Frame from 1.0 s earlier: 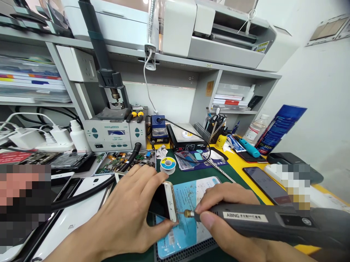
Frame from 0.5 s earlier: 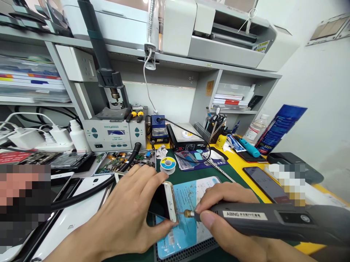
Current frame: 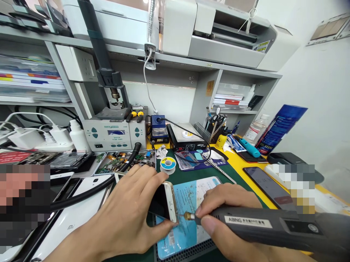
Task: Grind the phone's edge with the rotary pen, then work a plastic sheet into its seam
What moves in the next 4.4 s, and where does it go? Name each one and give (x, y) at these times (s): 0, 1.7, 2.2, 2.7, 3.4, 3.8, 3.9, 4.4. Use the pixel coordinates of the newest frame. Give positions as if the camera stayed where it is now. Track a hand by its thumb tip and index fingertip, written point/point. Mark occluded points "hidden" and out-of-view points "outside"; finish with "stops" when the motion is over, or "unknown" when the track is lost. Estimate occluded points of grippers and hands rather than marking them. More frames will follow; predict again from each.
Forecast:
white and gold smartphone: (163, 202) hidden hidden (151, 222) (152, 206) (155, 209) stops
gray rotary grinding pen: (272, 226) (266, 212) (269, 217) (271, 220) (281, 227) (284, 231) stops
right hand: (207, 214)/(201, 220) (203, 222)/(201, 226) (205, 222)/(200, 230) (205, 224)/(201, 230) (218, 222)/(219, 218) (222, 221)/(220, 220) (226, 221)/(223, 221) (226, 221)/(225, 223)

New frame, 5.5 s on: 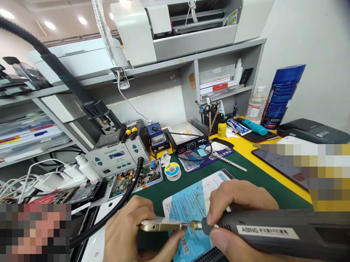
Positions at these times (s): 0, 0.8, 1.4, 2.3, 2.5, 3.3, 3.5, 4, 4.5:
white and gold smartphone: (160, 226) (162, 227) (162, 226) (162, 227) (162, 227) (162, 227) (162, 227) (163, 221) (167, 209)
gray rotary grinding pen: (284, 231) (285, 235) (285, 233) (286, 234) (286, 234) (288, 240) (288, 240) (290, 241) (236, 254)
left hand: (175, 221)/(156, 223) (174, 221)/(157, 221) (175, 222)/(158, 222) (176, 223)/(159, 221) (175, 223)/(158, 222) (174, 221)/(158, 222) (174, 222)/(157, 222) (176, 216)/(162, 210) (173, 213)/(165, 196)

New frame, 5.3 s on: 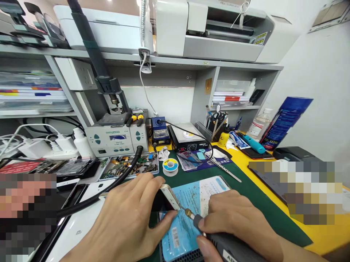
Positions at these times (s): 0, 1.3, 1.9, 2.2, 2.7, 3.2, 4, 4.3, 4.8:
white and gold smartphone: (165, 200) (167, 195) (165, 193) (149, 195) (133, 209) (135, 208) (138, 207) (139, 206) (138, 219)
gray rotary grinding pen: (232, 249) (228, 246) (250, 241) (279, 219) (273, 218) (271, 218) (272, 222) (273, 224) (273, 229)
left hand: (169, 205)/(166, 187) (167, 199)/(167, 170) (167, 198)/(165, 171) (168, 195)/(147, 190) (142, 174)/(132, 192) (151, 178)/(134, 193) (150, 184)/(138, 191) (152, 190)/(139, 188) (133, 201)/(135, 197)
right hand: (205, 233)/(201, 235) (198, 219)/(195, 223) (207, 208)/(207, 207) (214, 179)/(214, 181) (213, 182)/(211, 184) (211, 185)/(209, 185) (210, 188)/(210, 186) stops

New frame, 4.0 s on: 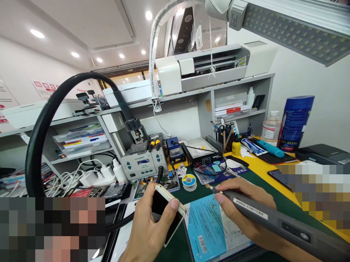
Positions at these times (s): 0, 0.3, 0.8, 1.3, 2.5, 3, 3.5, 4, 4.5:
white and gold smartphone: (168, 213) (168, 213) (170, 222) (164, 224) (165, 229) (163, 219) (168, 213) (162, 212) (158, 224)
gray rotary grinding pen: (271, 216) (270, 217) (271, 221) (270, 221) (267, 221) (268, 220) (275, 202) (277, 199) (267, 203)
left hand: (174, 194)/(166, 202) (176, 200)/(166, 200) (165, 207)/(164, 207) (167, 221)/(165, 213) (168, 221)/(166, 211) (171, 257)/(167, 205) (167, 204)/(170, 188) (157, 206)/(152, 195) (155, 224)/(145, 221)
right hand: (219, 195)/(218, 193) (220, 195)/(218, 194) (220, 196)/(218, 193) (221, 196)/(220, 193) (221, 198)/(219, 193) (219, 194)/(219, 191) (222, 181)/(221, 182) (223, 180)/(223, 180) (225, 185)/(226, 182)

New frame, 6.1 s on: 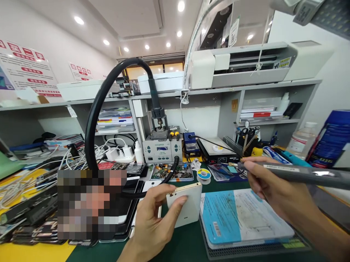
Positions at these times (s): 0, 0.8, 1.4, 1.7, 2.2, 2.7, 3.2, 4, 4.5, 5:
white and gold smartphone: (185, 205) (183, 205) (182, 203) (181, 203) (183, 204) (182, 203) (182, 203) (182, 202) (178, 207) (178, 206)
gray rotary grinding pen: (306, 175) (169, 122) (165, 122) (166, 123) (165, 125) (165, 124) (163, 120) (217, 115) (231, 243) (220, 244)
left hand: (178, 198)/(173, 190) (176, 191)/(179, 186) (175, 190)/(180, 185) (176, 190)/(179, 187) (175, 190)/(179, 185) (176, 191)/(180, 189) (176, 192)/(180, 184) (175, 189)/(179, 185) (174, 194)/(176, 186) (173, 196)/(174, 189)
right hand: (247, 159)/(243, 164) (130, 142)/(164, 156) (132, 142)/(164, 157) (133, 145)/(164, 157) (137, 141)/(163, 155) (131, 147)/(161, 156) (131, 153)/(161, 159) (171, 118)/(171, 149) (202, 218)/(195, 209) (191, 218)/(188, 208)

